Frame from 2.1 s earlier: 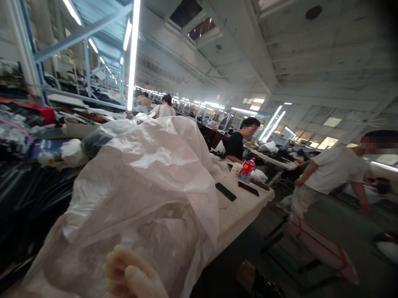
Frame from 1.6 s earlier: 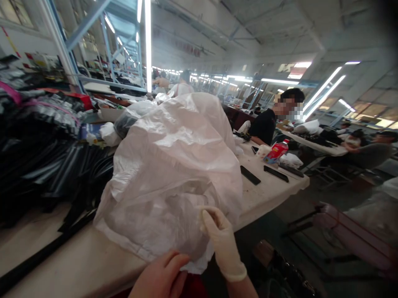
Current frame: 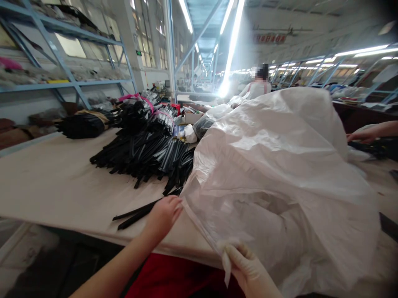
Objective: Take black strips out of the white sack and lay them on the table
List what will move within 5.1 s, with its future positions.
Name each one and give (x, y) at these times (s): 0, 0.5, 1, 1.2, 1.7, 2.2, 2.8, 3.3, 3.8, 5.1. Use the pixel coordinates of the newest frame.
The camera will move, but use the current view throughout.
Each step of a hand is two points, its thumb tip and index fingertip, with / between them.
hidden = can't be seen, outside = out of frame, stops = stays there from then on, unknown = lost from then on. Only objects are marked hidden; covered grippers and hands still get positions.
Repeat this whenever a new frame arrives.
black strip: (143, 213) (162, 203) (169, 216) (199, 244) (202, 248) (200, 243) (199, 241) (210, 234) (211, 237) (179, 229)
black strip: (140, 209) (161, 202) (168, 212) (196, 236) (199, 239) (196, 236) (195, 233) (201, 229) (202, 231) (187, 226)
black strip: hidden hidden (161, 213) (187, 234) (189, 238) (188, 234) (188, 233) (193, 230) (193, 230) (182, 225)
clear plastic sleeve: (226, 265) (237, 229) (239, 218) (241, 223) (237, 220) (238, 226) (235, 230) (229, 226) (223, 234) (195, 226)
left hand: (181, 209)/(182, 203) (158, 207)/(155, 206) (168, 225)/(163, 227) (191, 247)/(190, 249) (195, 248)/(195, 252) (192, 245)/(190, 250) (193, 242)/(190, 248) (196, 237)/(197, 238) (200, 238)/(199, 239) (186, 231)/(186, 233)
right hand: (224, 250)/(220, 250) (237, 230)/(233, 221) (243, 222)/(240, 214) (242, 221)/(241, 213) (240, 222)/(240, 210) (239, 222)/(235, 214) (235, 223)/(231, 216) (211, 230)/(204, 235) (227, 225)/(211, 220) (220, 231)/(215, 220)

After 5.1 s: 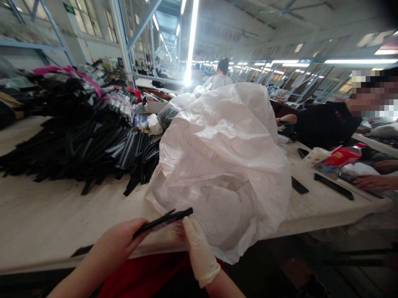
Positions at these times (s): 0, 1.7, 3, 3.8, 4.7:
black strip: (142, 232) (126, 220) stops
black strip: (148, 227) (167, 219) (168, 228) (134, 215) (144, 205)
black strip: (146, 226) (167, 217) (153, 229) (140, 215) (171, 224)
clear plastic sleeve: (160, 223) (134, 218) stops
clear plastic sleeve: hidden hidden (185, 213) (158, 205) (146, 205)
left hand: (151, 230)/(152, 233) (173, 224)/(172, 227) (165, 231)/(166, 224) (143, 216)/(143, 214) (175, 228)/(173, 242)

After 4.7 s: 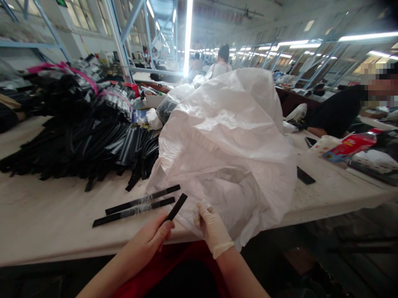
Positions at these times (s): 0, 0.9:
clear plastic sleeve: (198, 214) (191, 207)
left hand: (174, 221)/(172, 235) (160, 223)/(166, 214)
right hand: (197, 203)/(199, 216) (174, 221)/(167, 222)

